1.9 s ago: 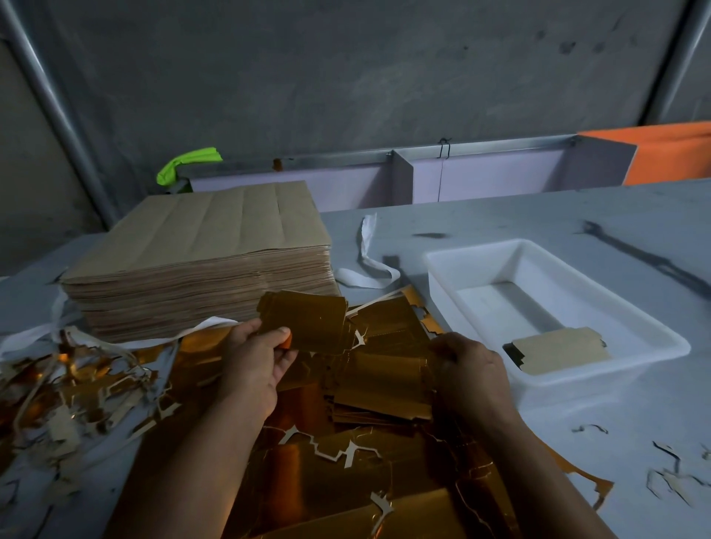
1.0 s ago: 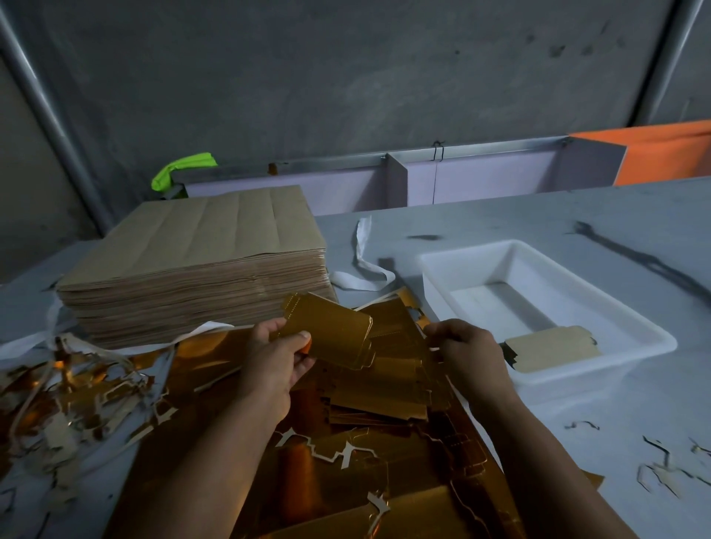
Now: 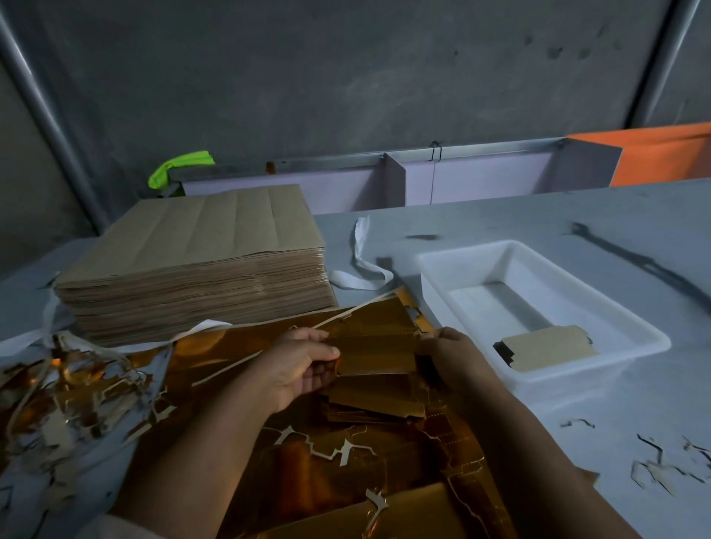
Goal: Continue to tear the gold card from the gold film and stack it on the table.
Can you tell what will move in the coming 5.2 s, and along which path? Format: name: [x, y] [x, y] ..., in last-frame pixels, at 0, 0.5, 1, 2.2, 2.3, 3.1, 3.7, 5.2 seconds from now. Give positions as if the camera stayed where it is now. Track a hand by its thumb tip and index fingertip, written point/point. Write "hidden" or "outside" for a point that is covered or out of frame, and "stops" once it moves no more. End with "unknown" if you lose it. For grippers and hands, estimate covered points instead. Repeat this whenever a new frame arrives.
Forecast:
single gold die-cut card: [375, 350] [375, 376] [377, 375] [377, 375] [377, 375] hidden hidden hidden
gold film offcut strip: [411, 308] [379, 300] [378, 297] [375, 283] [386, 282] [300, 313] [229, 427] [280, 347]
left hand: [338, 356]/[335, 338] [279, 341]/[269, 321] [329, 342]/[287, 316] [347, 258]/[352, 261] [359, 257]/[366, 257] [277, 189]/[283, 189] [284, 321]/[295, 339] [306, 255]/[321, 258]
right hand: [421, 345]/[417, 346] [427, 359]/[429, 351] [411, 361]/[413, 342] [419, 353]/[426, 322] [418, 345]/[432, 313] [399, 334]/[413, 290] [363, 486]/[375, 451] [302, 377]/[291, 373]

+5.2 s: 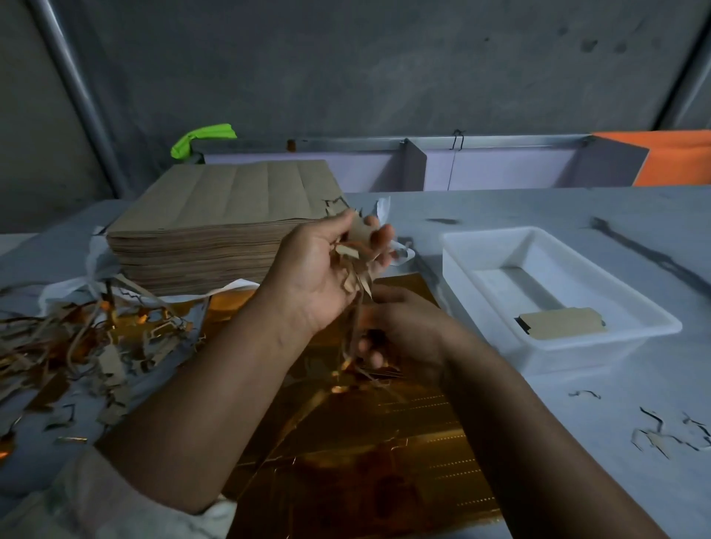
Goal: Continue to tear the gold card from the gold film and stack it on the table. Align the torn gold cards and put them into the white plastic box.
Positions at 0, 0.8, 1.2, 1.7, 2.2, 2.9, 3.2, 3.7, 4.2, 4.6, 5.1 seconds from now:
small stack of gold cards: [383, 370] [383, 370] [383, 370] [383, 370] [383, 370] [383, 370] [383, 370] [383, 370] [392, 343] [394, 345] [397, 346]
gold film offcut strip: [355, 272] [319, 302] [314, 249] [209, 249] [181, 301] [160, 307] [92, 321] hidden hidden hidden hidden
left hand: [358, 211]/[371, 215] [323, 240]/[324, 246] [344, 278]/[345, 268] [217, 258]/[224, 259] [181, 325]/[162, 273] [195, 331]/[192, 316] [139, 347]/[135, 329] [207, 312]/[203, 313] [343, 314]/[342, 321] [360, 314]/[344, 319] [377, 337]/[361, 329]
right hand: [346, 321]/[338, 316] [325, 315]/[316, 307] [318, 246]/[301, 225] [322, 291]/[323, 270] [287, 351]/[291, 325] [293, 364]/[293, 344] [297, 365]/[296, 346] [298, 362]/[291, 352] [430, 330]/[440, 308] [417, 349]/[422, 334] [413, 350]/[417, 336]

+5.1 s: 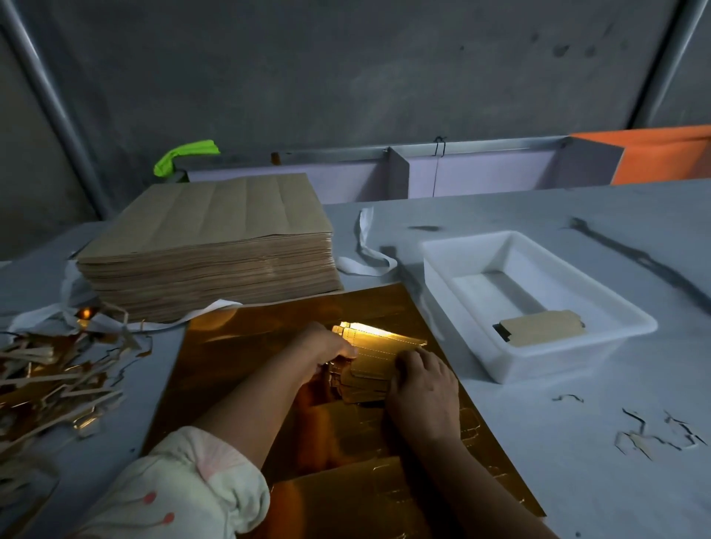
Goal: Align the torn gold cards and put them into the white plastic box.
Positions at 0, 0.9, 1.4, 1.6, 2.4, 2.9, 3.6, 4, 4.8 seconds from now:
small stack of gold cards: [375, 361] [363, 341] [348, 350] [347, 351] [347, 353] [346, 315] [342, 328] [339, 311] [329, 333]
left hand: [358, 351]/[342, 344] [342, 342]/[326, 321] [340, 363]/[334, 346] [340, 362]/[332, 342] [338, 362]/[335, 349] [343, 341]/[344, 338] [336, 339]/[331, 312] [326, 326]/[334, 322] [318, 345]/[317, 335]
right hand: [393, 363]/[397, 348] [407, 345]/[412, 315] [392, 355]/[395, 312] [391, 351]/[394, 312] [389, 353]/[383, 325] [371, 324]/[364, 339] [358, 341]/[356, 329] [352, 328]/[351, 316] [342, 339]/[349, 329]

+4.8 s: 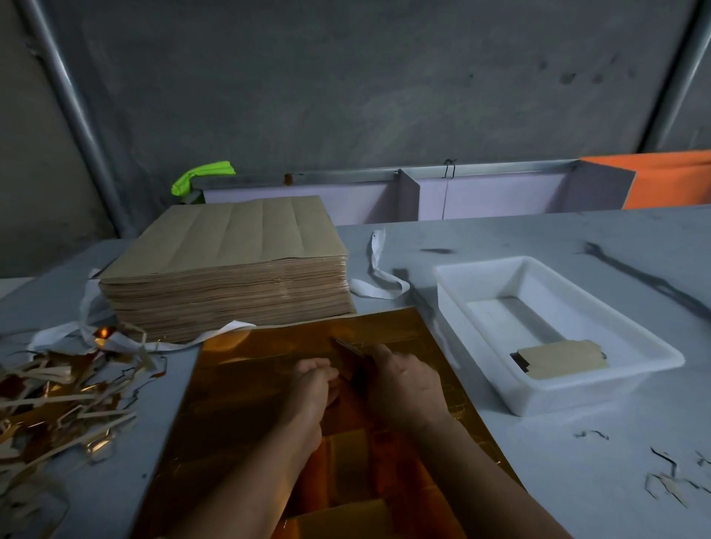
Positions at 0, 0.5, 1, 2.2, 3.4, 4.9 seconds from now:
small stack of gold cards: [350, 365] [361, 378] [335, 362] [325, 371] [337, 381] [352, 372]
left hand: [332, 371]/[331, 361] [368, 362]/[366, 369] [336, 350]/[330, 362] [324, 362]/[318, 375] [342, 368]/[333, 379] [232, 372]/[231, 367]
right hand: [357, 366]/[364, 356] [367, 374]/[369, 361] [390, 382]/[378, 388] [377, 370]/[383, 357] [445, 349]/[443, 356] [367, 365]/[366, 370]

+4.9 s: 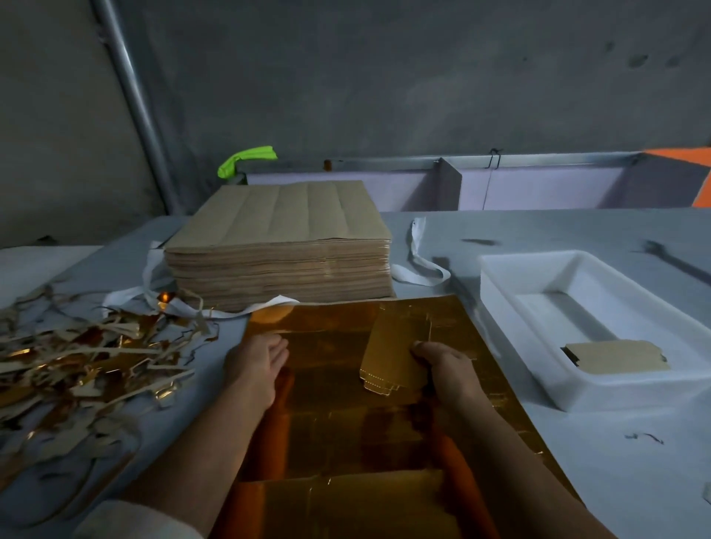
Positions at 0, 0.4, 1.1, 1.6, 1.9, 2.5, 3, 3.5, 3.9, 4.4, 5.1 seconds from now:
small stack of gold cards: [394, 350] [367, 353] [379, 335] [395, 336] [397, 337] [394, 359] [390, 363] [391, 366] [399, 331] [396, 343] [395, 346]
left hand: [280, 341]/[280, 336] [200, 352]/[188, 332] [360, 339]/[352, 319] [382, 347]/[390, 339] [389, 355]/[378, 339] [372, 344]/[369, 307] [367, 354]/[369, 319] [358, 351]/[371, 336] [365, 356]/[361, 331] [381, 341]/[382, 310] [382, 341]/[386, 320]
right hand: [410, 345]/[408, 349] [380, 347]/[379, 351] [395, 330]/[389, 337] [411, 351]/[404, 345] [418, 356]/[417, 351] [417, 357]/[413, 348] [413, 366]/[411, 339] [414, 369]/[412, 341] [408, 352]/[409, 343] [409, 347]/[404, 332] [405, 361]/[400, 334]

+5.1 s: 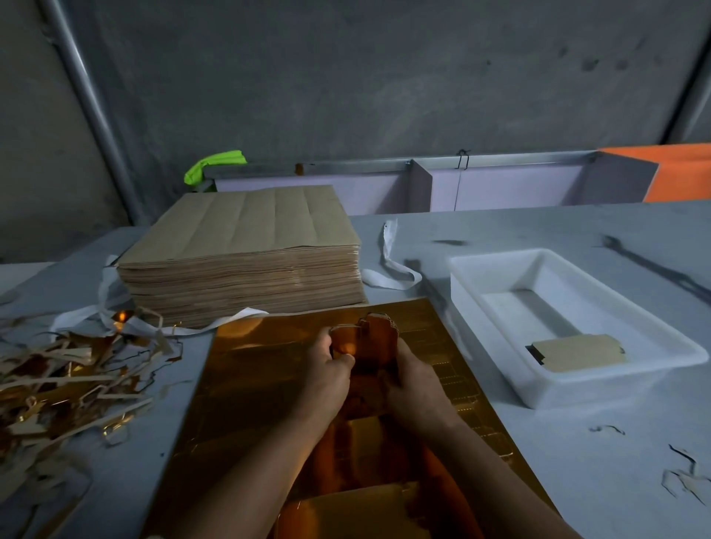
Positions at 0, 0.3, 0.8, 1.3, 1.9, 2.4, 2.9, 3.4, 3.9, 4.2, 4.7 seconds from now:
small stack of gold cards: [364, 356] [366, 356] [353, 346] [358, 371] [360, 372] [360, 371] [360, 369] [360, 370] [359, 371] [365, 372] [356, 342]
left hand: [351, 352]/[354, 329] [353, 351]/[359, 332] [344, 362]/[333, 345] [324, 366]/[331, 341] [327, 370]/[332, 348] [330, 349]/[336, 345] [329, 337]/[327, 344] [331, 339]/[328, 348] [331, 337]/[318, 343] [332, 336]/[323, 338] [319, 331]/[321, 349]
right hand: [374, 370]/[369, 344] [378, 369]/[373, 348] [376, 364]/[372, 357] [390, 370]/[378, 358] [384, 356]/[380, 345] [394, 340]/[386, 359] [394, 338]/[385, 356] [396, 337]/[386, 358] [391, 336]/[383, 357] [395, 369]/[385, 361] [387, 349]/[392, 335]

